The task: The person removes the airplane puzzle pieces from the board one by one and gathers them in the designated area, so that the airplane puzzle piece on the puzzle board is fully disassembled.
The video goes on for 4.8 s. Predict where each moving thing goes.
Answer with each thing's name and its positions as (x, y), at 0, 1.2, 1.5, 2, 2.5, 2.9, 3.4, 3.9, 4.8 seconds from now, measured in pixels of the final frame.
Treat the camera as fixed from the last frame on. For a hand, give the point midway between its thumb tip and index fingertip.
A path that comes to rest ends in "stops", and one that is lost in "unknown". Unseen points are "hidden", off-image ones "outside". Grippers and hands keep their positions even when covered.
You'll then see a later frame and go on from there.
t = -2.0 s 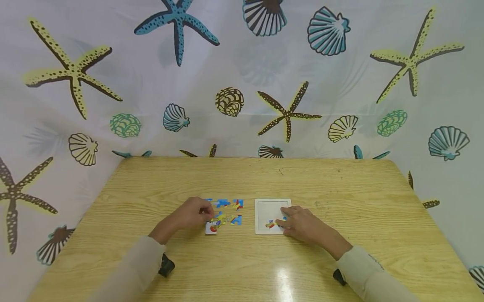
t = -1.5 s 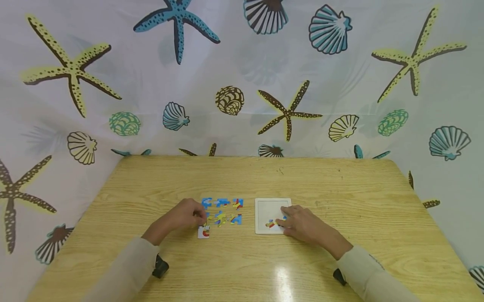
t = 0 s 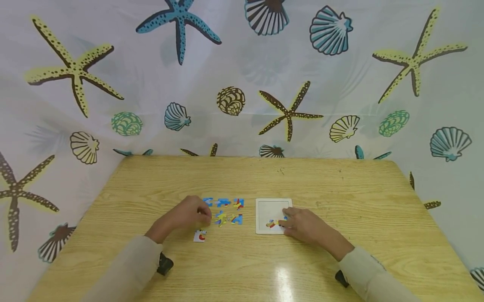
left hand: (201, 212) (242, 209) (246, 212) (253, 216) (258, 218) (258, 219) (258, 219) (258, 218) (256, 213)

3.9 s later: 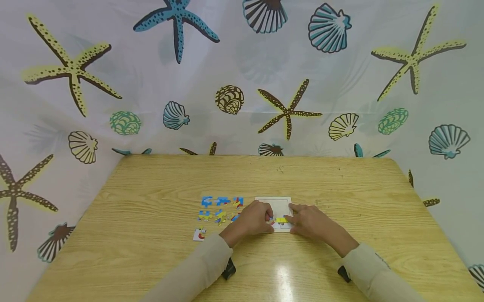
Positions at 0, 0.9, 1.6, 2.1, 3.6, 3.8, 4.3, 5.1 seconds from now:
yellow, red and white puzzle piece: (275, 225) (274, 225) (263, 227) (250, 229) (220, 233) stops
left hand: (257, 217) (256, 212) (243, 213) (234, 214) (207, 218) stops

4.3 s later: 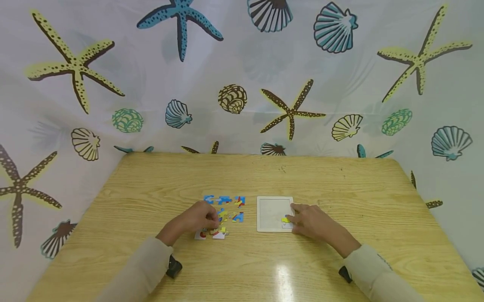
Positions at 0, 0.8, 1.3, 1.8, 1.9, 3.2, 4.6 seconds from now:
left hand: (208, 218) (209, 217) (218, 216) (233, 210) (238, 209) (266, 213) (270, 212)

